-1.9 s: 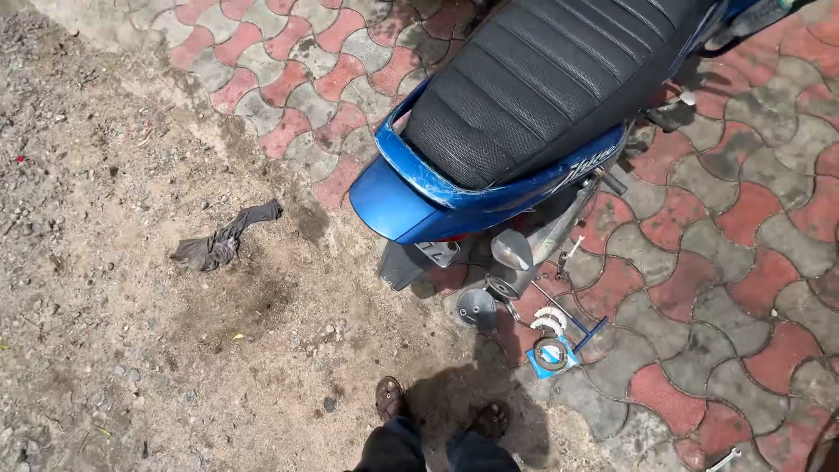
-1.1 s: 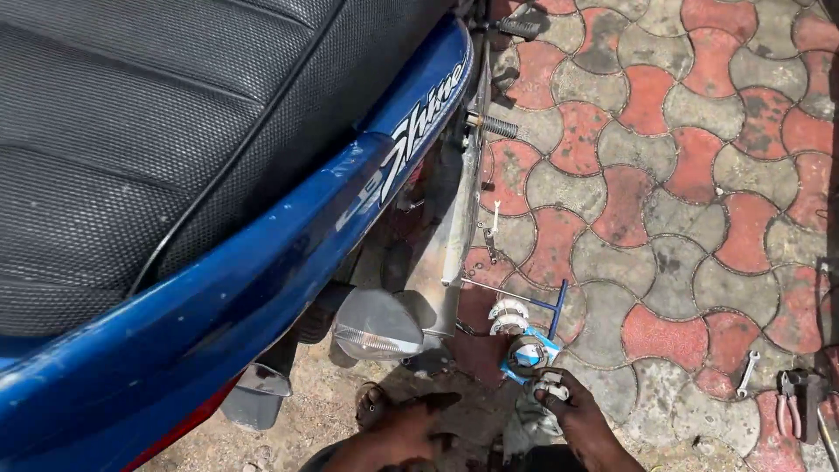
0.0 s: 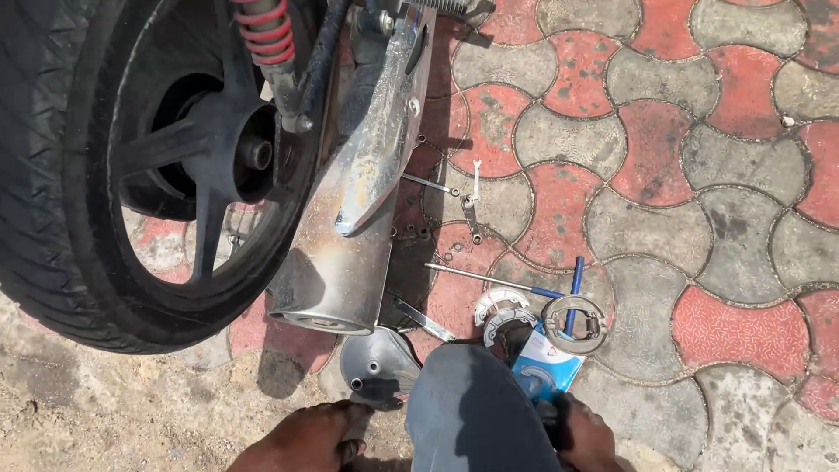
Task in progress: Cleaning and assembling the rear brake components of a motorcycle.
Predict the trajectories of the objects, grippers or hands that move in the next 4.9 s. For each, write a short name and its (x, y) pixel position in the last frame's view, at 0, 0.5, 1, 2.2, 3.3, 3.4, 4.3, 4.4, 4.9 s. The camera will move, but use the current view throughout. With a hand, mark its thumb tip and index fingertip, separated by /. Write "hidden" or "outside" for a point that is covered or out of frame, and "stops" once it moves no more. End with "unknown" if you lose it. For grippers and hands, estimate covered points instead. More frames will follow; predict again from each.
pale green rag: (548, 417) (540, 348) (516, 348) (519, 395) outside outside outside outside outside
metal brake cam shaft: hidden hidden hidden (455, 391) (470, 436) (473, 444) outside outside outside
blue brake shoe box: (544, 367) (535, 310) (529, 306) stops
left hand: (351, 449)/(361, 418) (351, 442)/(368, 406) (351, 448)/(365, 405) (440, 367)/(454, 378) (462, 416)/(459, 467) (467, 422)/(469, 455) outside outside outside
right hand: (558, 412)/(564, 383) (538, 354)/(539, 341) (521, 355)/(519, 350) (554, 325)/(542, 336) (485, 460)/(481, 439) (494, 438)/(490, 422) outside outside outside

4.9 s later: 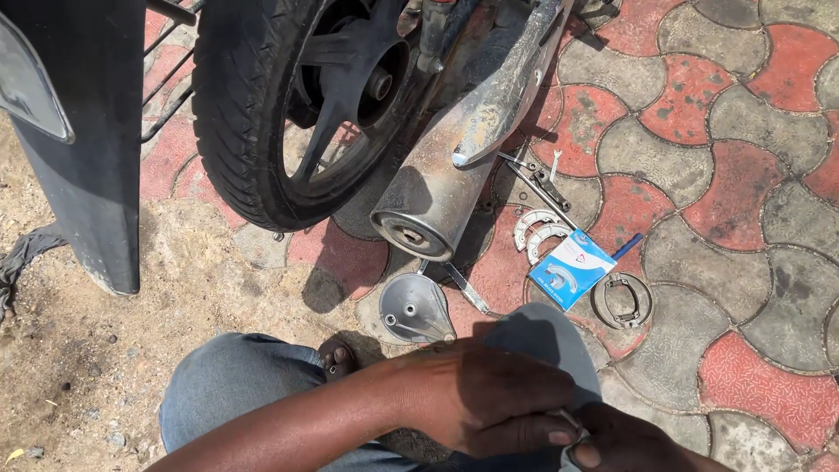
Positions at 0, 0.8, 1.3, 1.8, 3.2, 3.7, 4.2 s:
pale green rag: (569, 463) (561, 376) (446, 370) (413, 375) (400, 362) stops
metal brake cam shaft: (572, 425) (538, 314) (485, 309) (435, 303) (414, 299) (416, 297) (422, 296)
hacksaw blade piece: (465, 288) (465, 288) (462, 282) (460, 276) (421, 294) (424, 293) (430, 287)
left hand: (557, 415)/(550, 405) (531, 331)/(520, 332) (471, 285)/(459, 297) (429, 314)/(417, 314) (411, 291)/(413, 300) stops
right hand: (568, 425)/(561, 415) (574, 337)/(554, 349) (488, 358)/(486, 330) (465, 285)/(478, 270) (426, 315)/(426, 272) (426, 313)/(429, 269) (430, 316)/(433, 271)

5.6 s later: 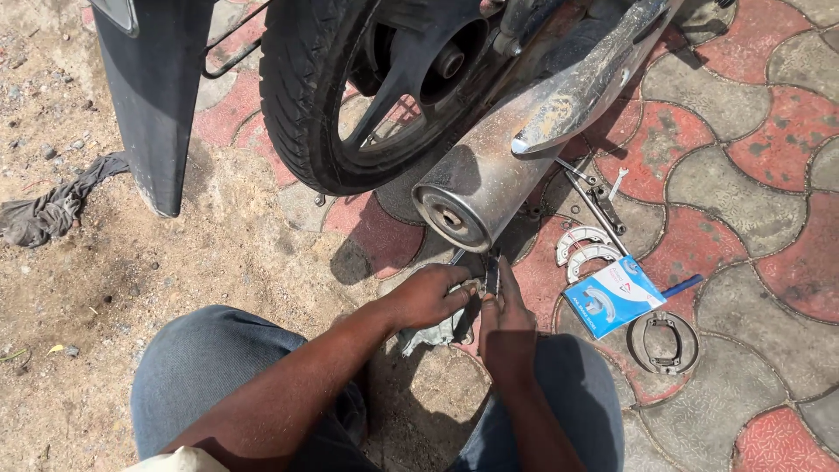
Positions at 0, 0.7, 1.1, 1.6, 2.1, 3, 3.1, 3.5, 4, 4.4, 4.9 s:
pale green rag: (433, 336) (454, 334) (439, 325) (409, 265) (424, 291) (450, 335) (463, 330) (456, 329) (455, 332) (447, 330) (453, 332)
metal brake cam shaft: (475, 287) (490, 301) (488, 295) (489, 291) (516, 297) (492, 286) (495, 277) (492, 278) (495, 281) (485, 279) (485, 287)
hacksaw blade piece: (492, 274) (502, 285) (494, 283) (499, 275) (549, 296) (502, 274) (505, 257) (504, 265) (506, 258) (494, 269) (500, 270)
left hand: (469, 296)/(465, 289) (473, 304)/(470, 293) (478, 304)/(475, 291) (481, 303)/(477, 291) (501, 309)/(503, 290) (495, 275)/(487, 284) (493, 280)/(485, 290) (486, 269)/(478, 279) (483, 270)/(485, 284) (485, 270)/(481, 281) (485, 280)/(477, 281)
right hand: (484, 304)/(500, 264) (492, 312)/(510, 272) (498, 307)/(517, 266) (502, 305)/(521, 266) (536, 292)/(528, 286) (487, 327)/(501, 291) (483, 338)/(498, 295) (493, 301)/(498, 267) (488, 299)/(501, 264) (482, 307)/(501, 263) (490, 311)/(504, 265)

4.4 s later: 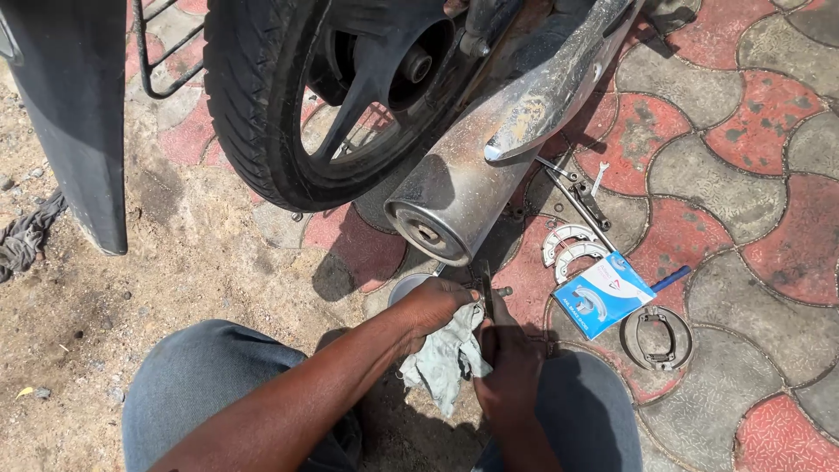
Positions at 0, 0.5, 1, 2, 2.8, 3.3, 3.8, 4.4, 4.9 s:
pale green rag: (446, 357) (452, 359) (458, 358) (400, 311) (453, 347) (451, 348) (467, 342) (469, 344) (454, 352)
hacksaw blade piece: (488, 291) (494, 291) (497, 295) (495, 289) (495, 277) (495, 275) (493, 288) (498, 297) (492, 301)
left hand: (479, 290)/(476, 300) (480, 302)/(472, 302) (477, 308)/(473, 303) (459, 317)/(466, 305) (474, 297)/(467, 303) (472, 299)/(467, 302) (479, 306)/(476, 299) (475, 308)/(478, 294) (478, 297)/(471, 299)
right hand: (479, 332)/(494, 285) (488, 335)/(497, 286) (492, 335)/(496, 293) (488, 318)/(493, 288) (489, 322)/(499, 286) (493, 314)/(503, 276) (496, 321)/(500, 289) (495, 327)/(504, 282) (496, 329)/(504, 279)

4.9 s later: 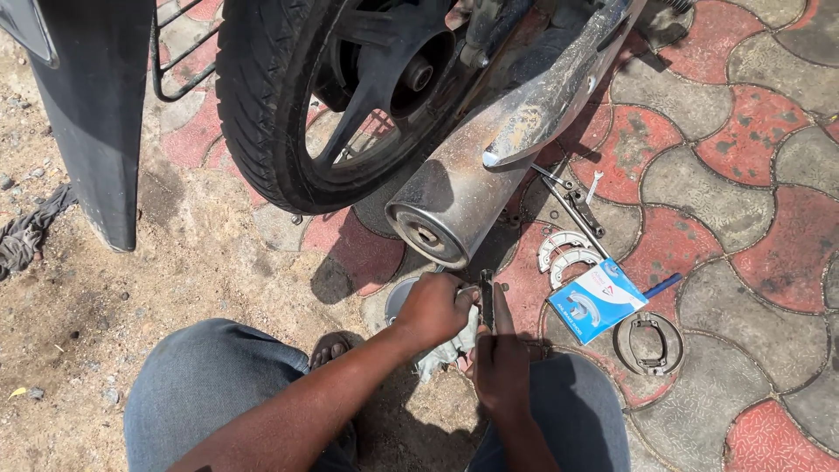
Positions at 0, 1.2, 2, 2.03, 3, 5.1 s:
hacksaw blade piece: (486, 300) (541, 291) (548, 304) (553, 303) (529, 269) (529, 269)
right hand: (490, 327)/(499, 279) (497, 303)/(503, 307) (501, 304)/(511, 315) (501, 305)/(512, 313) (500, 294)/(496, 288) unknown

